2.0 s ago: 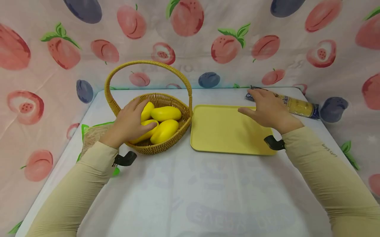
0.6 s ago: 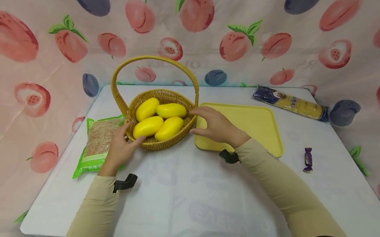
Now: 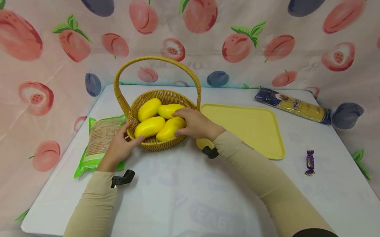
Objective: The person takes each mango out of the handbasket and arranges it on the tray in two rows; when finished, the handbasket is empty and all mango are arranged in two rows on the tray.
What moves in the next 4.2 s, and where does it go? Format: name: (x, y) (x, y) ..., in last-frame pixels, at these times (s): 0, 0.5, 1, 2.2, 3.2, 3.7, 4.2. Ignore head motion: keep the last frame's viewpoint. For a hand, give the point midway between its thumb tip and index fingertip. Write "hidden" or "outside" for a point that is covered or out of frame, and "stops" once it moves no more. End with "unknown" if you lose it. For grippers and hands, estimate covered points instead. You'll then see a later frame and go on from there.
yellow mango: (170, 129) (168, 130) (168, 130) (166, 127) (178, 126) (200, 125) (214, 118)
right hand: (174, 124) (169, 125) (168, 126) (166, 123) (180, 124) (200, 124) (215, 115)

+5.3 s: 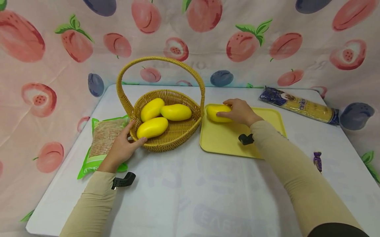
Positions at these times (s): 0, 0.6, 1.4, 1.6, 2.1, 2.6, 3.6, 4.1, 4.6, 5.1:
right hand: (221, 109) (224, 110) (221, 108) (221, 107) (222, 105) (223, 109) (188, 124) (175, 121) (172, 117) (172, 113)

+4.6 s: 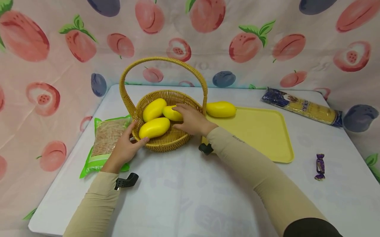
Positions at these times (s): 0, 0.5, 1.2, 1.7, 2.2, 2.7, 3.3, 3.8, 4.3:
yellow mango: (176, 113) (175, 113) (175, 114) (174, 112) (172, 111) (173, 117) (183, 127) (200, 130) (214, 132)
right hand: (174, 117) (174, 113) (177, 112) (175, 111) (173, 111) (173, 117) (184, 127) (201, 131) (215, 132)

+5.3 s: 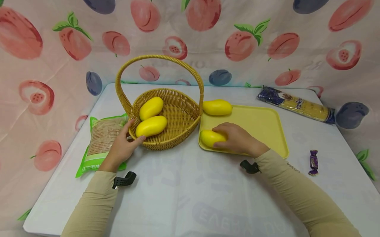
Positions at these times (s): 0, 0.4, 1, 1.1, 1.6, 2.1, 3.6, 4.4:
right hand: (214, 137) (212, 139) (212, 139) (212, 139) (212, 137) (200, 130) (159, 124) (160, 126)

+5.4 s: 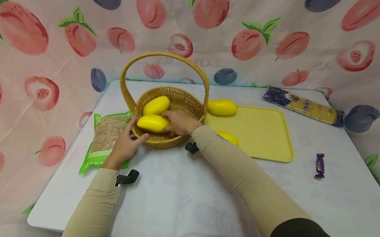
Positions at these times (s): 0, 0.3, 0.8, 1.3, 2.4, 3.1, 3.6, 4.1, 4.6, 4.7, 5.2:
yellow mango: (153, 123) (154, 124) (160, 123) (172, 120) (220, 118) (245, 118) (252, 116) (256, 114) (256, 111) stops
right hand: (162, 123) (163, 123) (168, 121) (181, 119) (231, 119) (255, 119) (261, 117) (264, 114) (264, 111) stops

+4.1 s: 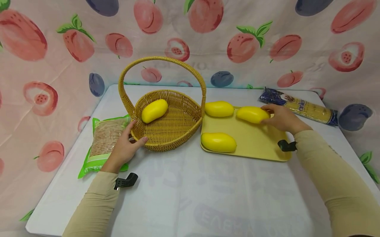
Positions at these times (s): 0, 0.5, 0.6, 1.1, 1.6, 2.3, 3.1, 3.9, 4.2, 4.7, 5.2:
yellow mango: (253, 115) (252, 112) (252, 111) (251, 111) (251, 111) (261, 112) (266, 111) stops
right hand: (260, 115) (260, 112) (260, 111) (259, 110) (257, 110) (267, 110) (272, 110) (274, 109) (274, 109) (273, 108) (264, 106)

